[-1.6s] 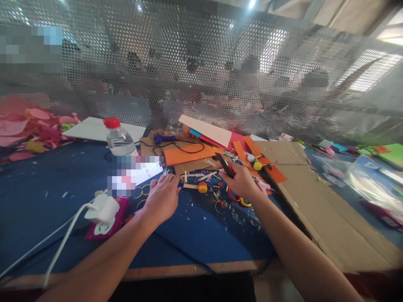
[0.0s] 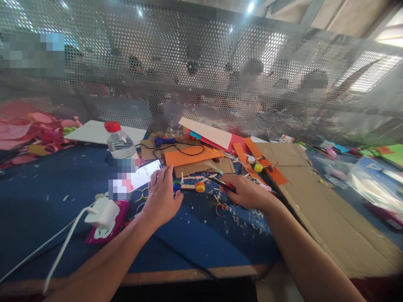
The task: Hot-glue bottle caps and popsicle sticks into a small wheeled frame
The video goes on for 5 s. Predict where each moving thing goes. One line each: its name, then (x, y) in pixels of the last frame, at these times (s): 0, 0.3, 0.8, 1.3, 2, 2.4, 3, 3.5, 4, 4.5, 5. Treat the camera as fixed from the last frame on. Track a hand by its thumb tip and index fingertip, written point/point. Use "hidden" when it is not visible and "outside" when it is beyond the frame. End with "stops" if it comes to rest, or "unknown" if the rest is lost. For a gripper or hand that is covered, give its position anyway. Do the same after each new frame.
red utility knife with dark blade: (229, 187) (267, 186) (235, 184) (230, 195) (234, 229) (230, 236) (221, 226) (220, 223) (222, 224) (220, 224) (220, 227)
thin wooden skewer: hidden (225, 186) (214, 199) (199, 208) (200, 207) (200, 209) (203, 210) (206, 210) stops
left hand: (176, 189)/(176, 166) (174, 184)/(177, 172) (211, 211)/(211, 217) (192, 213)/(196, 205) (191, 211)/(197, 203) (191, 213)/(198, 207) (191, 219)/(198, 213) (192, 219)/(202, 211) (193, 219)/(201, 210) (194, 218)/(201, 209) (192, 216)/(201, 209)
right hand: (226, 190)/(223, 193) (240, 199)/(250, 204) (219, 183)/(225, 180) (226, 194)/(221, 201) (218, 214)/(208, 199) (219, 222)/(208, 210) (218, 229)/(205, 212) (218, 226)/(203, 209) (221, 226)/(207, 213) stops

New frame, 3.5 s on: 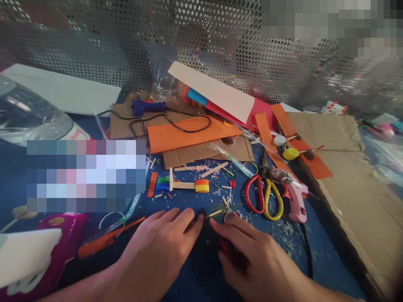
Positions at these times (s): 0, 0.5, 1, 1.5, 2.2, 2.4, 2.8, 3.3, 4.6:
red utility knife with dark blade: (229, 252) (232, 251) (229, 252) (229, 259) (229, 258) (229, 257) (228, 253) (235, 277) (237, 281)
thin wooden skewer: (207, 216) (207, 216) (207, 215) (207, 216) (207, 217) (207, 217) (204, 217) (175, 225) (175, 225)
left hand: (186, 232)/(201, 219) (187, 232)/(200, 218) (189, 231)/(200, 217) (186, 229)/(200, 218) (187, 229)/(198, 222) (187, 228)/(198, 223) (188, 231)/(198, 225) (127, 177)/(122, 147) (118, 161)/(123, 163)
right hand: (225, 253)/(204, 223) (231, 254)/(210, 230) (229, 253)/(207, 230) stops

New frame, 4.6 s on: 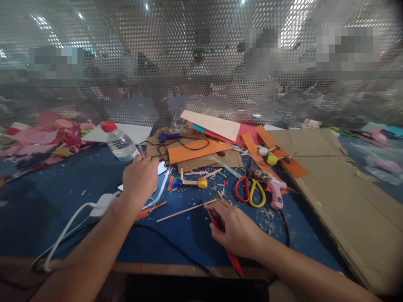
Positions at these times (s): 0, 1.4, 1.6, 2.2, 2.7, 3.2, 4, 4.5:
red utility knife with dark blade: (225, 241) (216, 243) (216, 243) (216, 243) (216, 243) (216, 243) (216, 243) (221, 234)
left hand: (156, 164)/(157, 167) (139, 166)/(147, 163) (137, 165)/(145, 162) (137, 165)/(145, 164) (138, 165)/(147, 163) (148, 164)/(152, 162) (148, 165)/(153, 166) (173, 169)/(168, 170)
right hand: (215, 224)/(205, 210) (162, 165)/(153, 155) (158, 165)/(151, 155) (158, 172)/(151, 156) (159, 172)/(152, 156) (161, 169)/(151, 144) (210, 209)/(204, 195) (215, 223)/(207, 198)

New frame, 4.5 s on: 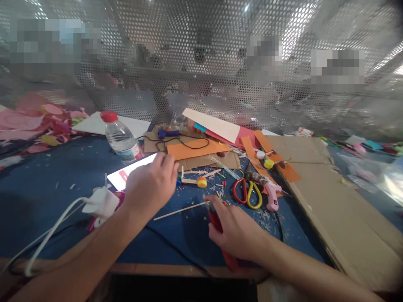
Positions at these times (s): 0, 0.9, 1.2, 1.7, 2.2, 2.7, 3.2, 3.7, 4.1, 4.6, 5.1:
red utility knife with dark blade: (220, 234) (222, 229) (222, 237) (221, 233) (219, 230) (217, 226) (215, 226) (218, 229) (221, 230) (215, 223) (220, 230)
thin wooden skewer: (183, 210) (203, 206) (203, 206) (203, 206) (204, 206) (203, 206) (204, 205) (205, 205) stops
left hand: (176, 165)/(169, 166) (189, 216)/(200, 209) (195, 216)/(200, 210) unknown
right hand: (214, 222)/(206, 197) (225, 227)/(208, 210) (223, 227)/(209, 214) unknown

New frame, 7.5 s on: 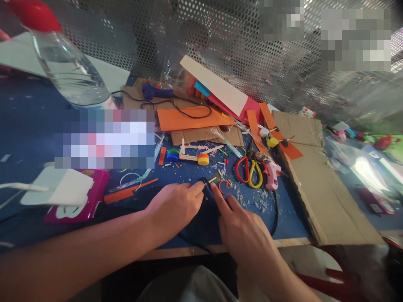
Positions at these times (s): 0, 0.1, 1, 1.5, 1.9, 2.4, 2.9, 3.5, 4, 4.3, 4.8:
red utility knife with dark blade: (212, 196) (212, 197) (214, 198) (211, 195) (210, 194) (214, 199) (216, 202) (220, 196) (216, 195) (218, 195) (215, 194)
left hand: (193, 198)/(196, 198) (192, 198)/(196, 197) (190, 198)/(194, 198) (191, 197)/(195, 198) (191, 196)/(196, 197) (191, 197)/(196, 195) (191, 198)/(196, 198) (191, 194)/(200, 187) stops
right hand: (227, 215)/(212, 187) (226, 214)/(212, 187) (233, 222)/(214, 194) (225, 213)/(211, 186) (225, 213)/(212, 186) (232, 223)/(216, 193) (237, 228)/(221, 198) (234, 217)/(222, 188) (230, 215)/(217, 188) (231, 213)/(220, 186) (229, 219)/(216, 189)

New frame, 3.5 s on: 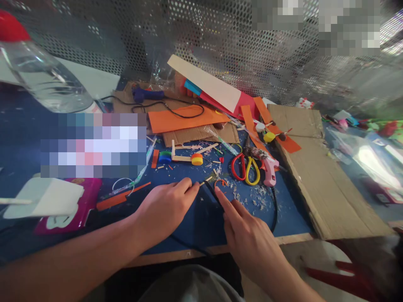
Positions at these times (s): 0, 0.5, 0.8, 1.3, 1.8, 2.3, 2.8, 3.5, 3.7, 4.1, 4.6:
red utility knife with dark blade: (215, 196) (211, 195) (213, 195) (210, 194) (211, 195) (214, 196) (213, 197) (210, 195) (210, 195) (210, 197) (207, 194)
right hand: (231, 218)/(217, 188) (226, 216)/(212, 188) (227, 213)/(214, 186) (226, 219)/(211, 190) (226, 216)/(212, 188) (226, 213)/(214, 186) (225, 215)/(212, 187) (224, 217)/(209, 188) (225, 219)/(211, 189) (227, 220)/(211, 191) (224, 216)/(209, 187)

